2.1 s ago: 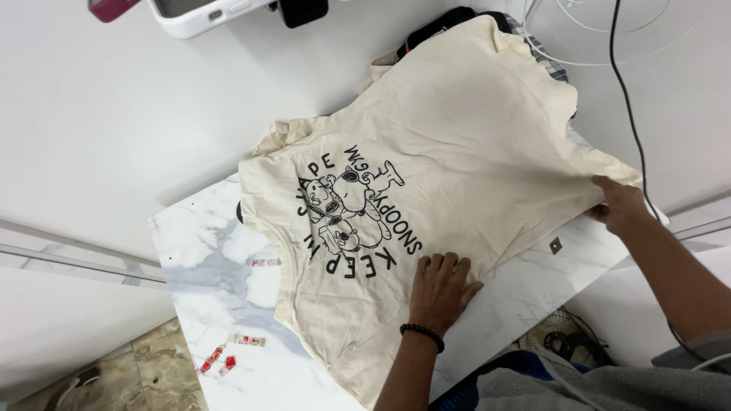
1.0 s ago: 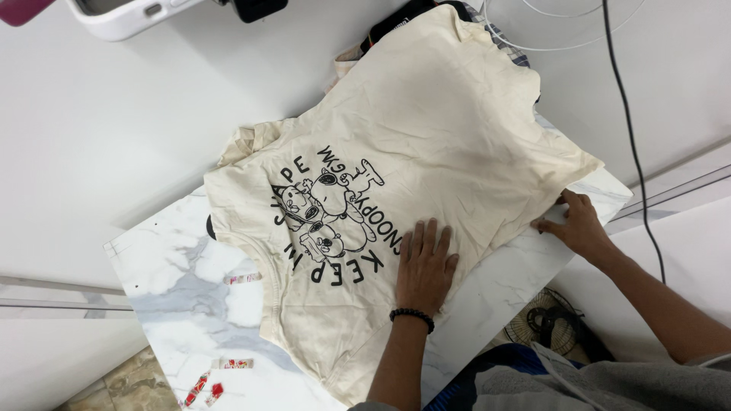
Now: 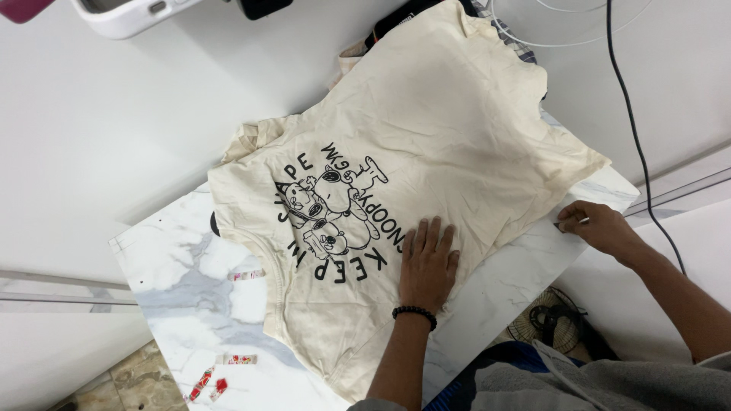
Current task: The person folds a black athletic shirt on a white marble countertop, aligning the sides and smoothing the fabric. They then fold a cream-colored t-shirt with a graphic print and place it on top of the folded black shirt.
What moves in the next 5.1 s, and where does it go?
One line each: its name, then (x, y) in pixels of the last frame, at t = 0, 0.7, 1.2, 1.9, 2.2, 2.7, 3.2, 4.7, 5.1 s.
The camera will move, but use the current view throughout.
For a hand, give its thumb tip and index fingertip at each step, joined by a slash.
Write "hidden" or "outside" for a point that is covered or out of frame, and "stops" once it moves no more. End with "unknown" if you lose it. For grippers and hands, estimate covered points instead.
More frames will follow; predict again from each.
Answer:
cream Snoopy t-shirt: (400, 185) (400, 185) (400, 185) (400, 185) (388, 176) (397, 180) (397, 187) (405, 194) (402, 191)
small square metal plate: (560, 225) (356, 220) (175, 231) (162, 231) stops
left hand: (456, 250)/(449, 227) (341, 210)/(351, 210) (173, 235)/(179, 234) (179, 223)/(155, 219) (268, 209)/(244, 202) (223, 226)/(216, 231) (216, 240)/(195, 232) (363, 226)/(354, 211) (322, 226)/(298, 209)
right hand: (560, 228)/(561, 221) (357, 206)/(358, 208) (372, 204)/(367, 209) (372, 202)/(365, 206) (399, 179)/(394, 176) (523, 141)/(535, 128) (521, 149)/(535, 139) (527, 116)/(524, 112) (437, 71)/(441, 42)

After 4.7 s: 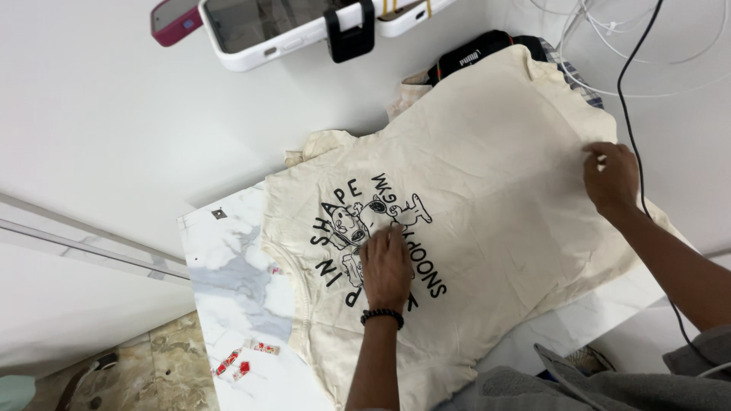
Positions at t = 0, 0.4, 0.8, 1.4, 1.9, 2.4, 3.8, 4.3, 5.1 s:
cream Snoopy t-shirt: (448, 217) (444, 214) (444, 212) (435, 204) stops
left hand: (403, 242)/(396, 225) (364, 235)/(344, 215) (364, 235)/(344, 215) (354, 238)/(327, 218) (388, 203)/(371, 183) (368, 212)/(341, 192) (308, 200)/(278, 185) (403, 204)/(380, 183) (433, 224)/(413, 202)
right hand: (590, 160)/(587, 155) (502, 102)/(511, 75) (520, 64)/(538, 51) (491, 107)/(506, 74) (413, 180)/(407, 149) (429, 172)/(422, 142) (457, 120)/(462, 85) (482, 128)/(487, 98) (467, 187)/(463, 155)

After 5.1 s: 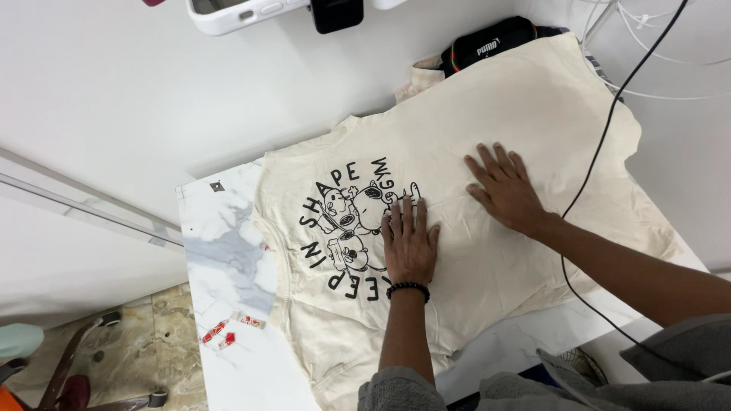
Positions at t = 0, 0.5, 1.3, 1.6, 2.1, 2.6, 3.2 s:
left hand: (436, 225)/(418, 199) (393, 243)/(368, 217) (479, 256)/(467, 223) (479, 257)/(467, 222) (469, 266)/(454, 232) (442, 283)/(422, 249) (356, 258)/(330, 239)
right hand: (476, 189)/(476, 156) (531, 191)/(542, 156) (582, 238)/(600, 213) (608, 237)/(636, 216) (563, 234)/(585, 205) (536, 231)/(553, 202) (555, 187)/(581, 163)

